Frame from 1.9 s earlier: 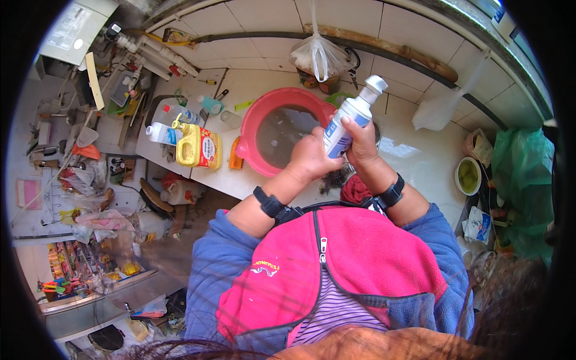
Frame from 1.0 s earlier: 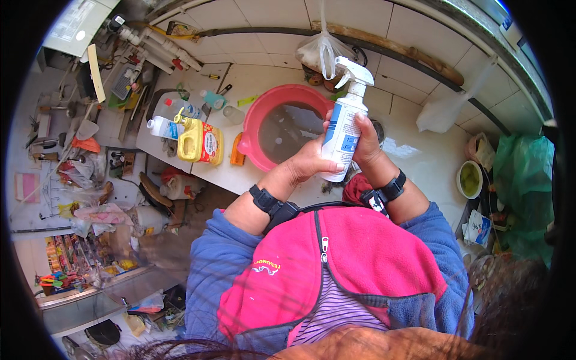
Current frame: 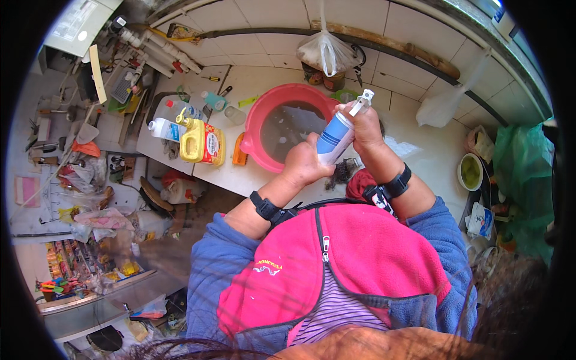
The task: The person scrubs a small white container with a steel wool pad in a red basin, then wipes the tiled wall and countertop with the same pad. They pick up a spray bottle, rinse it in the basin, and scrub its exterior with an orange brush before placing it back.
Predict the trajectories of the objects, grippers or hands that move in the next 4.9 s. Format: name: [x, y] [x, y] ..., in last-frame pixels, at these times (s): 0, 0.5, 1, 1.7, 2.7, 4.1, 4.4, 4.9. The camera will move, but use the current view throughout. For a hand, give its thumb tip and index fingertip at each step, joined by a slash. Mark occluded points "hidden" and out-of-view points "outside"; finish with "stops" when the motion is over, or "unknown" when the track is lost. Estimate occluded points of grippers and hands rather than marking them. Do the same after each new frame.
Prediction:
white spray bottle with blue label: [338, 134] [329, 150] [297, 146] [272, 133] [299, 133] [294, 127] [289, 119] [283, 127]
left hand: [333, 170]/[318, 143] [319, 189]/[327, 159] [292, 179]/[296, 150] [271, 168]/[271, 131] [298, 125]/[295, 115] [298, 121]/[297, 117] [295, 117]/[283, 104] [279, 107]/[292, 103]
right hand: [341, 106]/[338, 106] [333, 125]/[328, 121] [293, 127]/[292, 120] [260, 150]/[263, 117] [308, 114]/[298, 119] [304, 117]/[296, 118] [299, 117]/[294, 112] [284, 146]/[274, 128]

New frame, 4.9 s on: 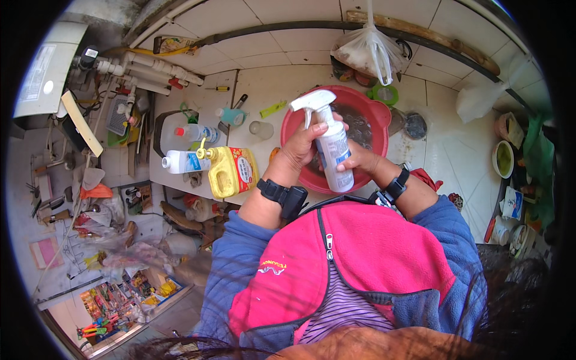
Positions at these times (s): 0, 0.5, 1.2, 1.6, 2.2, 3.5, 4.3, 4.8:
white spray bottle with blue label: [332, 146] [329, 138] [330, 136] [328, 143] [330, 137] [339, 130] [337, 136] [340, 135]
left hand: [328, 126]/[337, 115] [332, 125]/[329, 112] [330, 135]/[328, 114] [325, 137]/[329, 124] [329, 132]/[327, 116] [315, 117]/[314, 106] [318, 121]/[318, 109] [316, 122]/[314, 112]
right hand: [339, 169]/[316, 144] [321, 162]/[326, 129] [327, 154]/[330, 125] [326, 168]/[322, 131] [322, 160]/[326, 121] [341, 146]/[347, 123] [342, 149]/[347, 128] [342, 153]/[347, 130]

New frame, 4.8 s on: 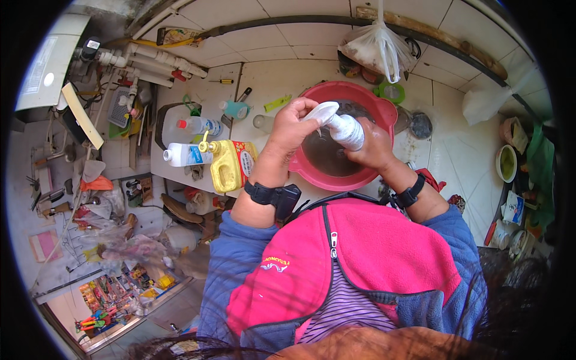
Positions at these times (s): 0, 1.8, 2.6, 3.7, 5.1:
white spray bottle with blue label: [346, 131] [350, 142] [345, 149] [343, 148] [347, 136]
left hand: [321, 117]/[320, 108] [332, 138]/[330, 136] [334, 135]/[342, 135] [324, 122]/[332, 130] [328, 127]/[328, 108]
right hand: [347, 150]/[353, 127] [351, 153]/[351, 126] [348, 158]/[344, 136] [352, 157]/[347, 134] [350, 151]/[352, 125]

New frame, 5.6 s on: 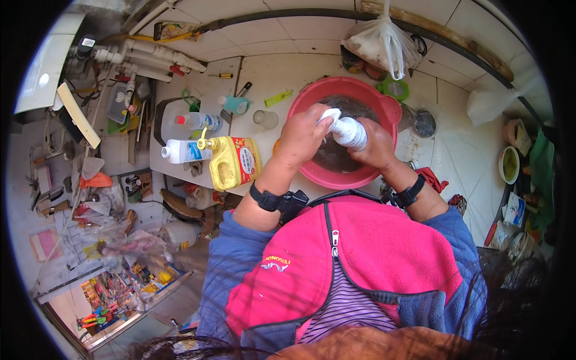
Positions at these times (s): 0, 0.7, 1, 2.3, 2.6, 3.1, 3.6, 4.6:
white spray bottle with blue label: [349, 133] [351, 135] [349, 128] [341, 141] [340, 142] [339, 143] [342, 145] [344, 149]
left hand: [329, 124]/[331, 113] [333, 144]/[336, 141] [326, 133]/[303, 112] [325, 125]/[326, 113] [324, 124]/[325, 116] [328, 129]/[321, 120] [327, 128]/[334, 118] [327, 127]/[341, 130]
right hand: [351, 149]/[355, 123] [353, 146]/[356, 122] [354, 137]/[362, 114] [345, 163]/[344, 133] [346, 166]/[343, 136] [346, 162]/[344, 137] [347, 167]/[344, 134] [348, 169]/[343, 136]

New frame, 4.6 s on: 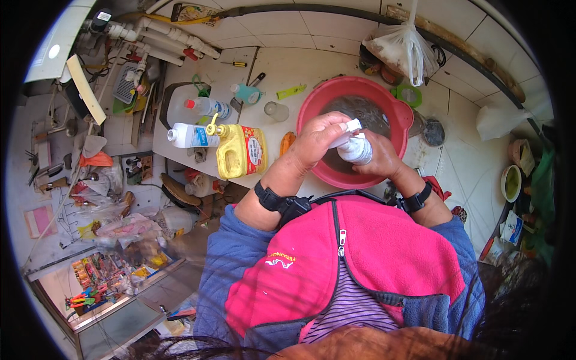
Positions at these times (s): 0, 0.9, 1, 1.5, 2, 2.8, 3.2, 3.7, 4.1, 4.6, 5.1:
white spray bottle with blue label: [355, 148] [366, 131] [360, 131] [354, 139] [355, 140] [349, 129] [354, 138] [357, 130] [357, 128] [355, 126] [353, 133]
left hand: [342, 125]/[355, 129] [348, 115]/[350, 111] [354, 114]/[351, 107] [357, 128]/[359, 119] [358, 131]/[357, 120] [353, 112]/[350, 102] [350, 131]/[358, 113] [355, 124]/[357, 105] [350, 130]/[357, 108] [355, 126]/[355, 110] [353, 127]/[352, 115]
right hand: [355, 169]/[354, 136] [354, 142]/[365, 128] [351, 146]/[363, 126] [348, 160]/[345, 125] [350, 163]/[346, 126] [342, 150]/[350, 117] [350, 161]/[345, 127] [348, 150]/[356, 121] [349, 146]/[358, 120] [351, 141]/[361, 117] [346, 154]/[351, 118]

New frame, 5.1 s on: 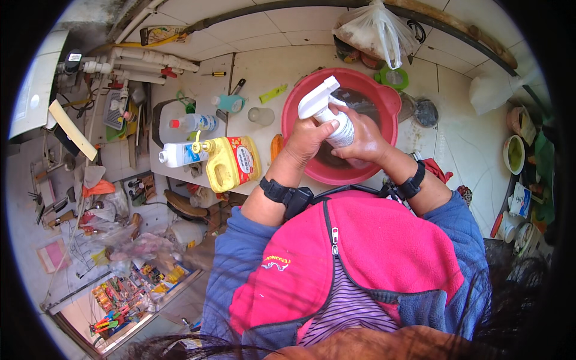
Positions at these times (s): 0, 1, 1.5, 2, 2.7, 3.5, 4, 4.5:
white spray bottle with blue label: [337, 128] [334, 140] [343, 139] [345, 143] [343, 136] [345, 131] [344, 133] [341, 124]
left hand: [336, 123]/[334, 110] [328, 113]/[329, 109] [309, 96]/[316, 83] [309, 98]/[317, 81] [329, 112]/[317, 78] [322, 110]/[320, 102] [330, 112]/[322, 104] [336, 119]/[328, 91]
right hand: [334, 150]/[335, 112] [334, 160]/[323, 133] [354, 155]/[329, 144] [359, 153]/[329, 145] [342, 149]/[330, 128] [337, 137]/[344, 129] [335, 128]/[342, 125] [334, 134]/[345, 104]

